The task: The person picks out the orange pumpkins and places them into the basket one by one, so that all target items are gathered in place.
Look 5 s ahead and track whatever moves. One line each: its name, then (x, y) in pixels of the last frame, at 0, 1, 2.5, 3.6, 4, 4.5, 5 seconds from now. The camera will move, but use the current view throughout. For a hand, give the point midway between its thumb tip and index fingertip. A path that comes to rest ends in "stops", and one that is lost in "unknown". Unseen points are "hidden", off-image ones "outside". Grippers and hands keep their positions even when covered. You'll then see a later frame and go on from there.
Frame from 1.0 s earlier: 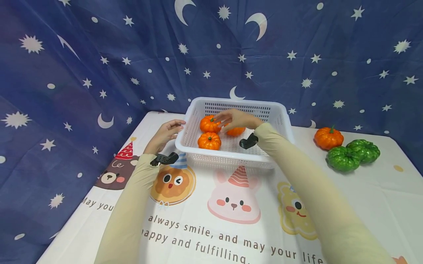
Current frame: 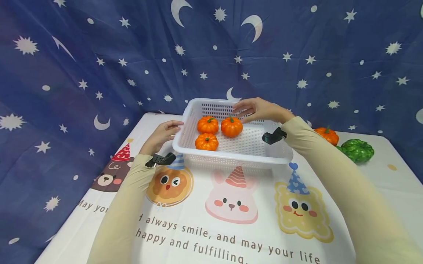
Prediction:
right hand: (236, 116) (265, 109) (324, 116) (328, 125) (327, 128) (326, 129) (327, 132)

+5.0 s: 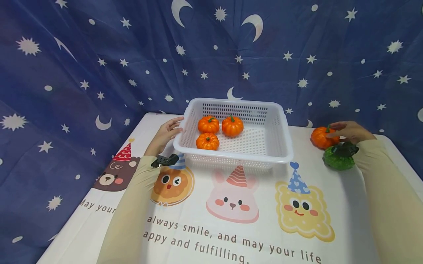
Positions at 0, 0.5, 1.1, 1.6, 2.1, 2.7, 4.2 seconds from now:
large orange pumpkin: (325, 138) (318, 137) (315, 136) (315, 136) (314, 136) (312, 135) (309, 133)
right hand: (328, 131) (322, 131) (318, 132) (319, 134) (317, 134) (314, 132) (310, 130)

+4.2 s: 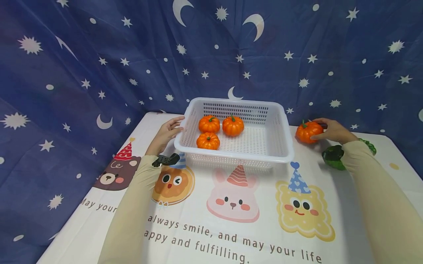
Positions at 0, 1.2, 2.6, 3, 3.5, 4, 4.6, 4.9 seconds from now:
large orange pumpkin: (309, 133) (320, 114) (288, 102) (276, 106) (262, 110) (252, 117) (245, 125) (241, 128)
right hand: (311, 130) (323, 111) (293, 99) (280, 103) (265, 107) (254, 114) (246, 122) (243, 126)

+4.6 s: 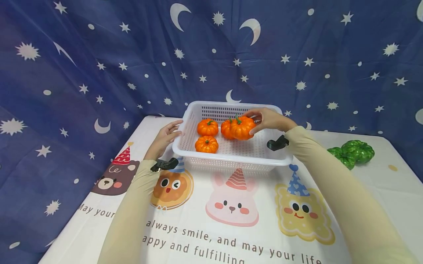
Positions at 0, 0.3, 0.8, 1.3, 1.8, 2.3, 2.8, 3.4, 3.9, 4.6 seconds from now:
large orange pumpkin: (243, 128) (239, 131) (237, 135) (231, 137) (233, 141) (233, 145) stops
right hand: (245, 125) (241, 129) (238, 132) (233, 134) (234, 138) (234, 142) stops

